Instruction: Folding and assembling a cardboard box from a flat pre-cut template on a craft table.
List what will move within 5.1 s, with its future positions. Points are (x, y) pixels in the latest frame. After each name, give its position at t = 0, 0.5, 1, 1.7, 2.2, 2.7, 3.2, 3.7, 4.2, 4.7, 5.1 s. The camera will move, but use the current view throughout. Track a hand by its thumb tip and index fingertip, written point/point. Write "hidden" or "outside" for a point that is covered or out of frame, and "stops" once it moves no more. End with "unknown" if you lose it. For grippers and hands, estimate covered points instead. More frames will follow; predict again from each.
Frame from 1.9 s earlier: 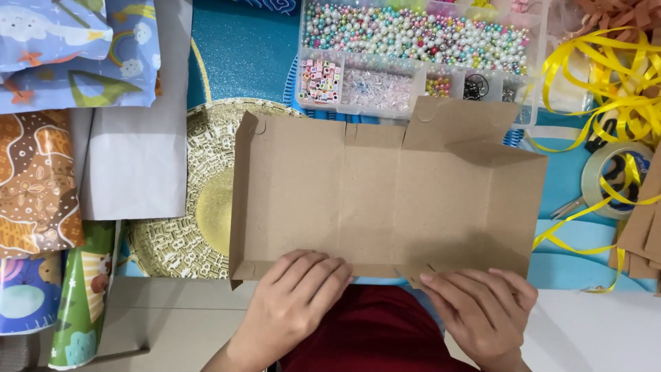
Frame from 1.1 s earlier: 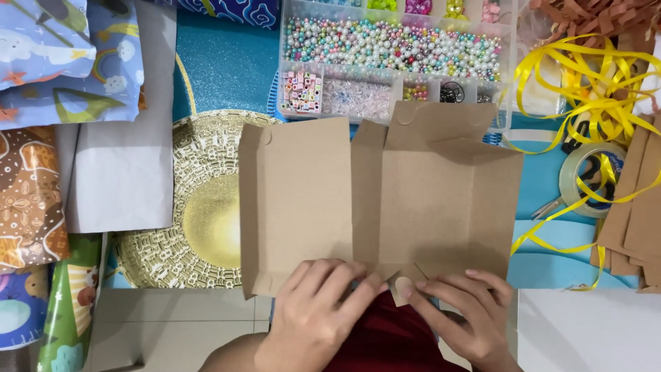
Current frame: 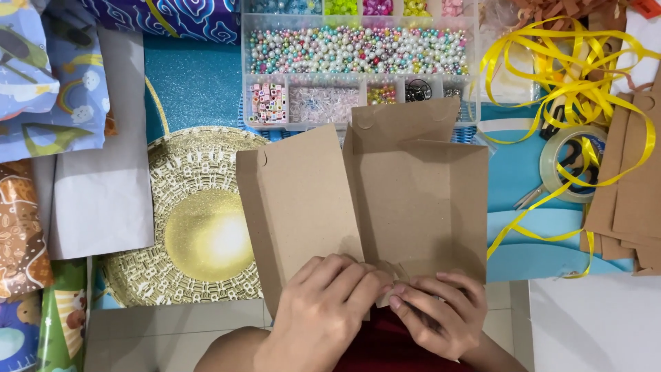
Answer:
brown cardboard box: (362, 209) (361, 209) (363, 207) (364, 206) (367, 206) (370, 207) (371, 206) (374, 209) (385, 210) (400, 210) (420, 213)
left hand: (383, 273)/(381, 281) (382, 273)/(381, 284) (370, 265)/(368, 284) (396, 267)/(393, 274) (411, 292)/(407, 270) (375, 303)/(393, 279) (387, 296)/(399, 276) (401, 331)/(392, 288) (254, 284)/(279, 278) (272, 344)/(290, 329) (308, 342)/(309, 338)
right hand: (395, 291)/(398, 304) (395, 293)/(405, 309) (400, 285)/(406, 300) (404, 287)/(408, 305) (409, 284)/(410, 290) (402, 289)/(407, 279) (411, 282)/(415, 285) (417, 286)/(414, 291) (409, 277)/(404, 282) (351, 343)/(330, 320) outside/(353, 330)

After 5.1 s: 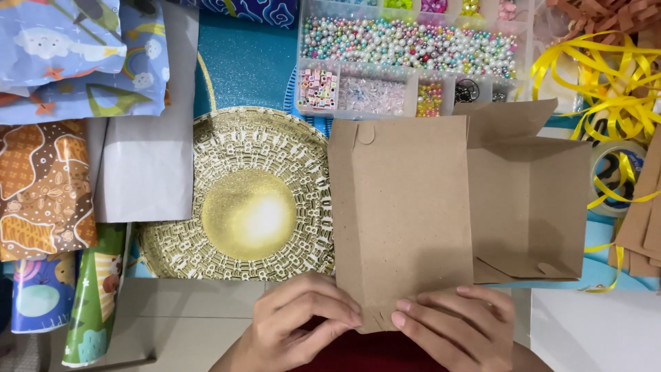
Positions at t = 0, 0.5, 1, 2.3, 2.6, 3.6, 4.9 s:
brown cardboard box: (465, 209) (472, 204) (469, 208) (467, 203) (466, 203) (439, 198) (497, 209)
left hand: (358, 321)/(359, 317) (369, 337)/(392, 302) (357, 324)/(371, 303) (349, 303)/(377, 287) (343, 325)/(376, 288) (347, 347)/(348, 331) (486, 168)/(513, 87)
right hand: (418, 368)/(396, 316) (402, 320)/(387, 324) (401, 317)/(391, 323) (383, 302)/(381, 310) (388, 315)/(398, 317) (570, 240)/(582, 213) (457, 305)/(475, 280)

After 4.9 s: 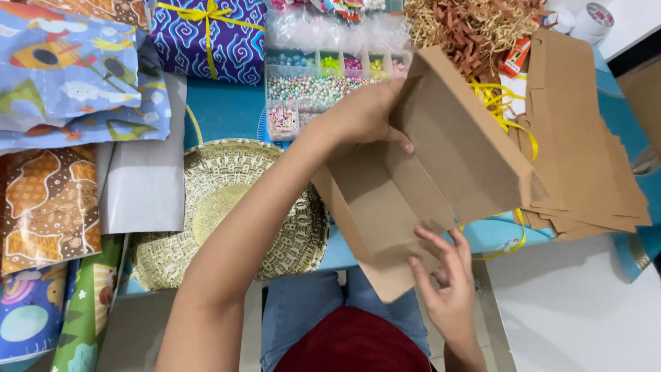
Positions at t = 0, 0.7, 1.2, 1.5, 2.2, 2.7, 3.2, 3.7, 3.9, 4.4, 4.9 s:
brown cardboard box: (421, 178) (421, 176) (430, 175) (440, 171) (430, 176) (424, 175) (415, 177) (417, 170) (417, 171) (414, 170) (405, 170)
left hand: (407, 152)/(410, 101) (350, 241)/(347, 219) (375, 219)/(359, 224) (372, 221)/(358, 225) (368, 229)/(367, 224) (408, 218)/(388, 221) (411, 233)/(398, 218) (400, 224)/(393, 226) (401, 229)/(402, 226) (396, 227)/(404, 221) (401, 224)/(404, 221)
right hand: (416, 261)/(422, 236) (421, 265)/(423, 252) (398, 260)/(389, 260) (386, 251)/(386, 251) (432, 218)/(429, 219) (416, 206)/(417, 210) (403, 261)/(404, 254) (420, 243)/(414, 242) (418, 248)/(416, 244) (410, 246)/(415, 246) (416, 240)/(417, 242)

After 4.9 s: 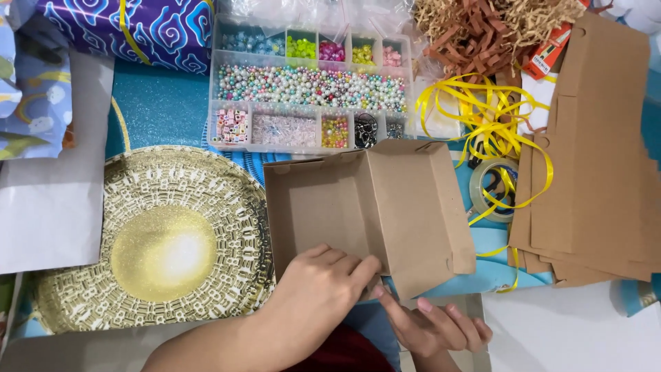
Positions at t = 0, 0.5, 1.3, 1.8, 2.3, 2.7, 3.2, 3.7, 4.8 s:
brown cardboard box: (372, 217) (368, 217) (376, 220) (374, 223) (363, 224) stops
left hand: (362, 280)/(364, 279) (352, 272)/(357, 272) (380, 303)/(372, 278) (335, 306)/(326, 286) (282, 308)/(287, 293) (288, 307)/(291, 293) (292, 303)/(293, 294) (294, 308)/(294, 300) (295, 315)/(311, 295)
right hand: (380, 294)/(381, 298) (378, 292)/(380, 298) (390, 284)/(399, 295) (395, 286)/(398, 282) (337, 302)/(337, 300) (328, 297)/(329, 304) (326, 305)/(325, 314) (328, 304)/(324, 307) (322, 310)/(317, 306)

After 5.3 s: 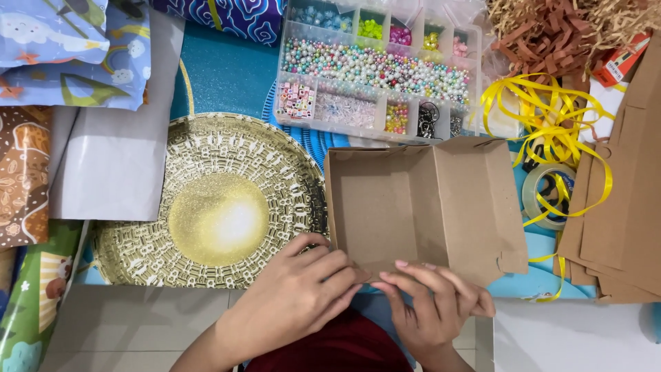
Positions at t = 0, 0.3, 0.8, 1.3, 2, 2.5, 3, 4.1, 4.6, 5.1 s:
brown cardboard box: (431, 212) (430, 214) (402, 219) (395, 224) (399, 219) (390, 214) (390, 217) (391, 213) (384, 216) (381, 219)
left hand: (362, 287)/(356, 281) (340, 283)/(354, 280) (326, 288)/(325, 281) (418, 355)/(415, 319) (484, 312)/(467, 282) (494, 298)/(491, 287) (485, 279)/(476, 284) (482, 276)/(481, 286) (481, 295)/(478, 287) (468, 274)/(466, 287)
right hand: (378, 283)/(387, 277) (379, 288)/(385, 282) (386, 289)/(387, 294) (434, 310)/(485, 299) (474, 308)/(491, 287) (475, 303)/(482, 312) (465, 306)/(478, 312) (481, 301)/(481, 306) (477, 294)/(488, 301) (470, 295)/(473, 283)

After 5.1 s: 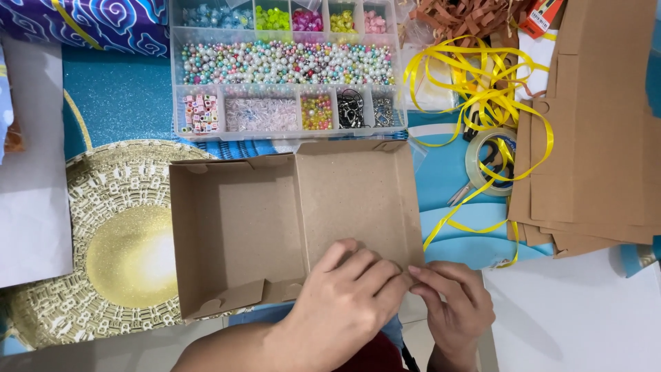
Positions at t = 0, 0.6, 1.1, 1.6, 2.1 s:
brown cardboard box: (297, 227) (298, 228) (313, 230) (324, 235) (308, 216)
left hand: (394, 268)/(395, 282) (381, 277)/(403, 264) (337, 311)/(324, 279) (203, 243)/(198, 210) (248, 299)/(234, 253)
right hand: (415, 282)/(417, 269) (428, 276)/(413, 272) (435, 261)/(424, 261) (463, 220)/(462, 213) (385, 230)/(389, 174)

